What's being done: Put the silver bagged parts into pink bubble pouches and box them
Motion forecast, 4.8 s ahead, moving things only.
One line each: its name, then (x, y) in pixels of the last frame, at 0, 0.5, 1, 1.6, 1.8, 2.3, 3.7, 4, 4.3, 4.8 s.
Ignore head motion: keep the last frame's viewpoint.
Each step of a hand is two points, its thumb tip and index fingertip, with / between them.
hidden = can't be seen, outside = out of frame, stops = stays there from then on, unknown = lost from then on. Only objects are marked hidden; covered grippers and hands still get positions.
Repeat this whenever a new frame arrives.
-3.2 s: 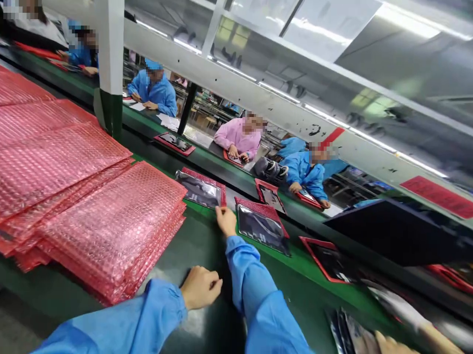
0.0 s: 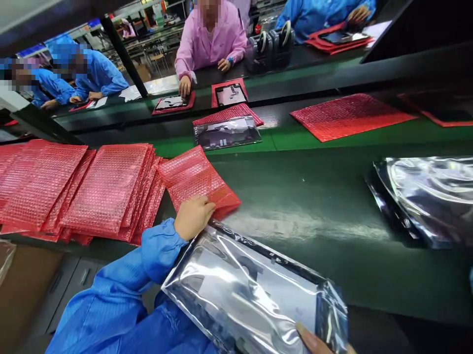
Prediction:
silver bagged part: hidden hidden (271, 273) (265, 262) (254, 258) (207, 268) (206, 327) outside hidden hidden
pink bubble pouch: (197, 183) (214, 191) (209, 186) (208, 189) (205, 192) (198, 196) (208, 239) (212, 281) (230, 204) (156, 115)
left hand: (213, 211)/(212, 212) (198, 223)/(206, 214) (188, 230)/(186, 235) (197, 235)/(196, 245) (200, 240)/(199, 249) (186, 228)/(184, 219) (164, 291)/(172, 297) (155, 319)/(156, 341) (124, 193)/(113, 209) (29, 93)/(48, 97)

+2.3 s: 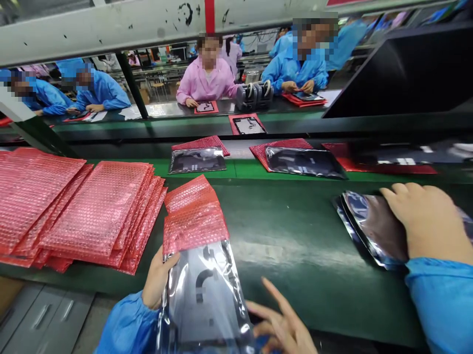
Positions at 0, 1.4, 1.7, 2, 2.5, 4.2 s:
silver bagged part: (203, 295) outside outside hidden hidden hidden
pink bubble pouch: (194, 216) (201, 262) (209, 310) (234, 227) (169, 141) (98, 208)
silver bagged part: (197, 159) (197, 159) (197, 159) (197, 159) hidden (163, 156)
pink bubble pouch: (201, 144) (201, 144) (201, 144) (201, 144) hidden (162, 144)
left hand: (184, 250)/(180, 240) (153, 325)/(161, 333) outside (137, 212)/(126, 229) (61, 113)/(76, 117) (202, 211)/(205, 215)
right hand: (262, 310)/(258, 280) (241, 333)/(237, 327) unknown

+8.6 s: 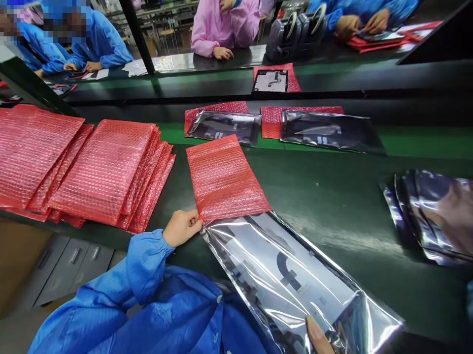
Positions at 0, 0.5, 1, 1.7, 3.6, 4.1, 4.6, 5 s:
silver bagged part: hidden (278, 266) (218, 275) (209, 308) hidden hidden hidden hidden
pink bubble pouch: (224, 179) (210, 191) (205, 189) (211, 212) (92, 162) (92, 171) stops
silver bagged part: (224, 128) (224, 128) (224, 128) (224, 128) (224, 128) (189, 124) (171, 122) (238, 177)
pink bubble pouch: (214, 111) (214, 111) (214, 111) (214, 111) (214, 111) (214, 111) (141, 104) (231, 137)
left hand: (201, 220)/(195, 227) (217, 245)/(210, 254) (196, 224)/(193, 212) (175, 250)/(176, 251) (20, 185)/(43, 200) (238, 205)/(237, 206) (243, 200)/(242, 202) (199, 154)/(211, 155)

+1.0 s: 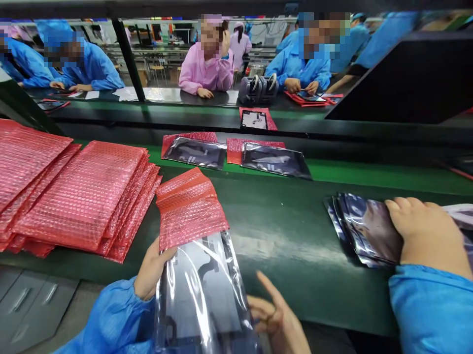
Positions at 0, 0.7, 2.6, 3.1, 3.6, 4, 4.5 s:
silver bagged part: (202, 295) (193, 333) hidden hidden hidden hidden hidden
pink bubble pouch: (190, 208) (195, 230) (78, 180) (76, 189) stops
silver bagged part: (196, 152) (196, 152) (196, 152) (174, 148) (163, 145) (220, 198) (266, 280)
pink bubble pouch: (186, 141) (186, 141) (186, 141) (186, 141) (136, 130) (209, 162) (230, 201)
left hand: (182, 242)/(178, 231) (159, 272)/(159, 275) outside/(15, 221) (220, 223)/(218, 224) (224, 218)/(223, 220) (185, 175)/(195, 176) (190, 183)/(189, 184)
right hand: (265, 293)/(257, 264) (232, 282)/(225, 276) (91, 228)/(102, 226) unknown

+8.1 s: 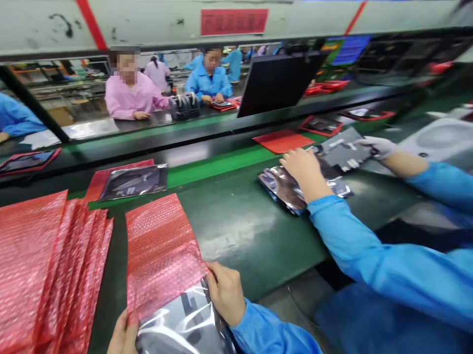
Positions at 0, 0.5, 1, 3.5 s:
silver bagged part: (185, 326) (202, 335) outside hidden
pink bubble pouch: (163, 254) (169, 264) (182, 305) outside
silver bagged part: (134, 181) (134, 181) (134, 181) (117, 189)
right hand: (209, 270)/(200, 272) (214, 307)/(206, 313) (250, 329)/outside (134, 183)/(136, 186)

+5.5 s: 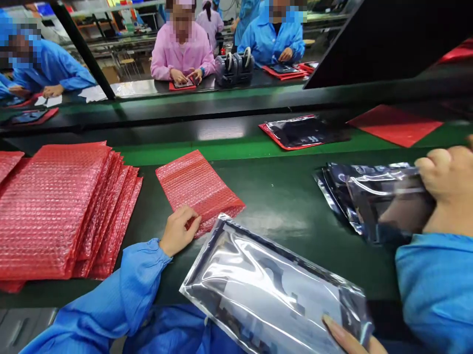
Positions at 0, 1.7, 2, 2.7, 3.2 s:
silver bagged part: hidden hidden hidden (241, 233) (218, 242)
pink bubble pouch: (198, 191) (185, 185) (185, 185) (179, 180) (173, 176)
left hand: (200, 217)/(199, 222) (185, 222)/(180, 211) (189, 225)/(186, 225) (187, 220)/(185, 227) (182, 211)/(177, 200)

